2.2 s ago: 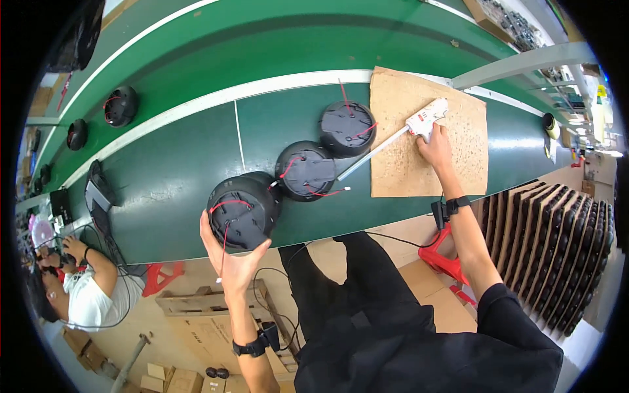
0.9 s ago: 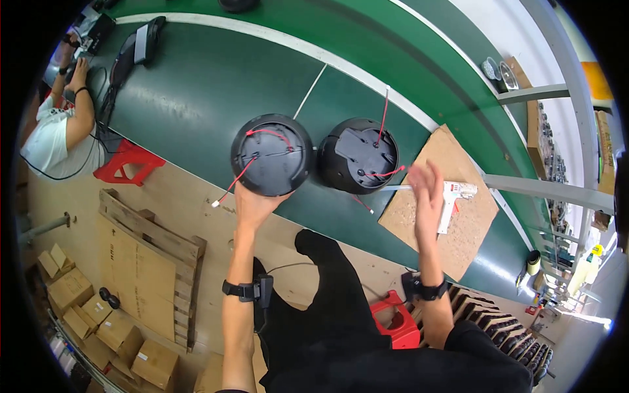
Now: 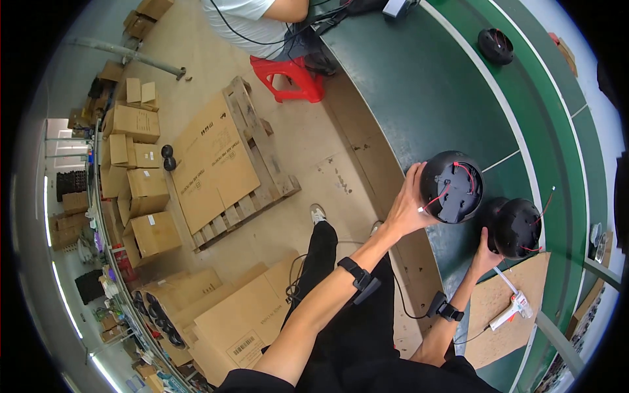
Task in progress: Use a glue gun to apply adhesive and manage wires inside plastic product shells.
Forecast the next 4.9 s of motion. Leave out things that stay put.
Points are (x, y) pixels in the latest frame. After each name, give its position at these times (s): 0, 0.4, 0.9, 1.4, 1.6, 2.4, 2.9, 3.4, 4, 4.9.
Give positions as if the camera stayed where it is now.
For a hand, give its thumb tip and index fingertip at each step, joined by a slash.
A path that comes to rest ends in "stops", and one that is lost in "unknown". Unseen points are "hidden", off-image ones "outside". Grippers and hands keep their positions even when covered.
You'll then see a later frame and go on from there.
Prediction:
round black plastic shell with wires: (451, 188) (395, 164) (217, 212) (167, 224) (160, 223) (185, 223) (180, 208) (173, 204) (179, 224) (190, 221)
round black plastic shell with wires: hidden (421, 155) (244, 192) (174, 211) (169, 211) (191, 215) (185, 200) stops
round black plastic shell with wires: (494, 218) (484, 211) (312, 165) (231, 178) (215, 181) (184, 187) (179, 189) stops
round black plastic shell with wires: (517, 228) (513, 223) (334, 155) (159, 162) (152, 163) (175, 187) (171, 188) (166, 189) (168, 173) (173, 176)
left hand: (444, 219)/(422, 162) (404, 200)/(376, 152) (229, 226)/(223, 214) (181, 218)/(176, 220) (176, 211)/(170, 216) (194, 213)/(189, 224) (188, 197)/(183, 211) (176, 204)/(166, 213) (183, 220)/(178, 233) (193, 220)/(193, 232)
right hand: (488, 228)/(506, 230) (474, 229)/(508, 225) (306, 209)/(334, 172) (164, 185)/(172, 151) (158, 178)/(161, 146) (186, 193)/(180, 179) (183, 192)/(175, 179) (174, 191)/(160, 181) (176, 175)/(166, 163) (179, 179)/(177, 165)

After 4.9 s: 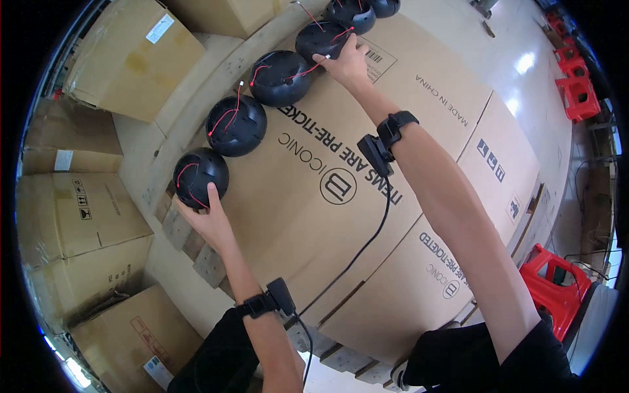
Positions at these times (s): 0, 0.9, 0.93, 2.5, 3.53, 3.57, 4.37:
round black plastic shell with wires: (322, 42) (322, 56) stops
large flattened printed cardboard sheet: (369, 187) (365, 218) (365, 222) (353, 234) (385, 229) stops
left hand: (208, 185)/(180, 193) (217, 216)/(214, 220) (218, 216)/(215, 219) (179, 217)/(171, 224) (106, 282)/(113, 280) (98, 279)/(105, 277) outside
right hand: (313, 60)/(352, 38) (382, 353)/(382, 354) (382, 354)/(381, 356) (354, 351)/(349, 354) unknown

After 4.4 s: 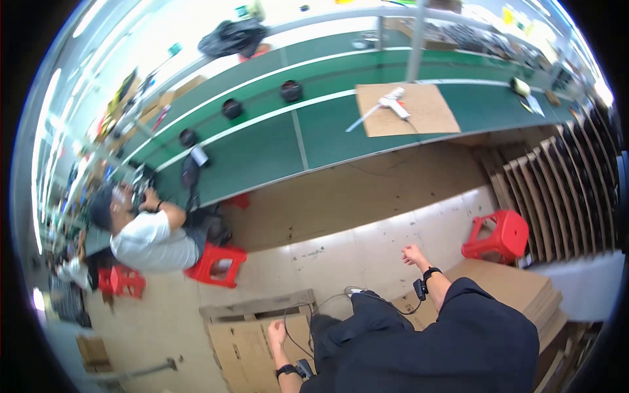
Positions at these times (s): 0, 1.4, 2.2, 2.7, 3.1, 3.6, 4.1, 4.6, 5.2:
white hot glue gun: (392, 101) (388, 98) (363, 89) (337, 86) (327, 112) (321, 112) (322, 113) (323, 109) (328, 110)
round black plastic shell with wires: (291, 91) (300, 88) (317, 128) stops
left hand: (280, 322)/(282, 322) (304, 96)/(285, 88) (306, 125)/(304, 125) (311, 110)/(310, 111) (321, 109)/(320, 113) (322, 109)/(320, 114) (306, 112)/(306, 114) (300, 123)/(301, 116) (308, 113)/(306, 110)
right hand: (401, 249)/(400, 251) (403, 125)/(414, 111) (382, 109)/(386, 113) (361, 102)/(364, 107) (341, 130)/(344, 130) (337, 132)/(337, 128) (337, 132)/(337, 128) (336, 128)/(339, 126) (344, 124)/(345, 125)

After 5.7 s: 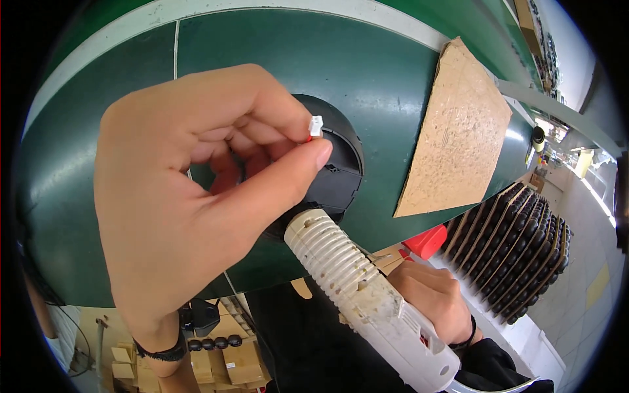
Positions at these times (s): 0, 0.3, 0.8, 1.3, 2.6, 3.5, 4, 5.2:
white hot glue gun: (371, 298) (381, 298) (397, 288) (525, 219) (404, 282) (352, 301) (361, 303) (371, 327)
round black plastic shell with wires: (307, 165) (307, 165) (307, 165) (386, 109) (396, 103) stops
round black plastic shell with wires: hidden hidden hidden hidden (272, 145) (284, 200) stops
left hand: (306, 145)/(298, 142) (245, 191)/(234, 179) (225, 283)/(181, 153) (348, 179)/(316, 79) (259, 142)/(236, 83) (320, 154)/(328, 136) (265, 251)/(267, 229) (256, 273)/(234, 267)
right hand: (387, 322)/(387, 297) (393, 324)/(394, 298) (404, 315)/(403, 285) (513, 257)/(500, 222) (404, 307)/(398, 282) (371, 315)/(374, 290) (379, 315)/(382, 294) (391, 338)/(384, 317)

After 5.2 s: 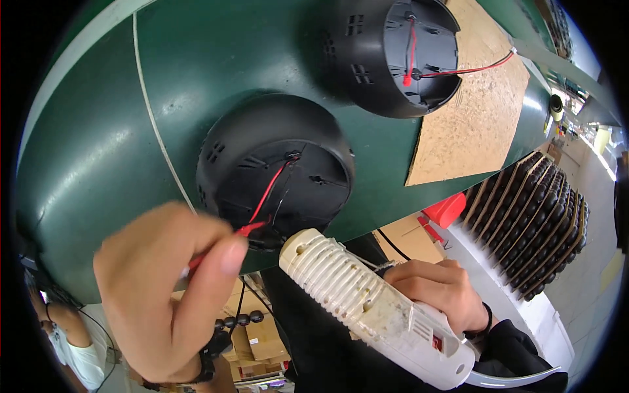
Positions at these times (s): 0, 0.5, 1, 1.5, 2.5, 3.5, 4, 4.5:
white hot glue gun: (376, 307) (360, 302) (378, 302) (447, 267) (408, 296) (293, 316) (291, 316) (298, 313)
round black plastic shell with wires: (276, 172) (276, 172) (276, 172) (279, 171) (255, 49) stops
round black plastic shell with wires: hidden hidden hidden hidden (97, 189) (222, 216) stops
left hand: (237, 250)/(217, 245) (225, 188)/(204, 219) (217, 288)/(201, 272) (281, 239)/(232, 138) (157, 203)/(61, 225) (154, 239)/(145, 258) (150, 224)/(146, 249) (178, 286)/(161, 283)
right hand: (398, 320)/(391, 297) (384, 312)/(386, 293) (394, 316)/(392, 290) (438, 313)/(435, 273) (402, 338)/(384, 313) (329, 337)/(328, 307) (331, 338)/(327, 307) (340, 339)/(338, 305)

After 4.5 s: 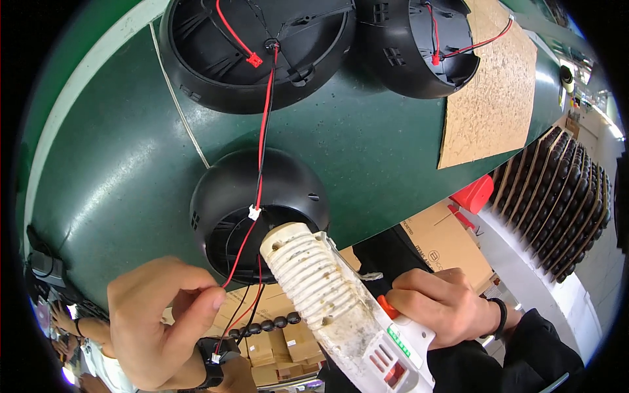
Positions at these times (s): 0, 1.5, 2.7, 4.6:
white hot glue gun: (344, 309) (398, 312) (374, 325) (378, 312)
left hand: (219, 294)/(200, 293) (178, 271)/(163, 260) (227, 333)/(209, 324) (209, 312)/(197, 309)
right hand: (387, 332)/(385, 297) (421, 340)/(414, 304) (406, 346)/(394, 314) (400, 340)/(383, 309)

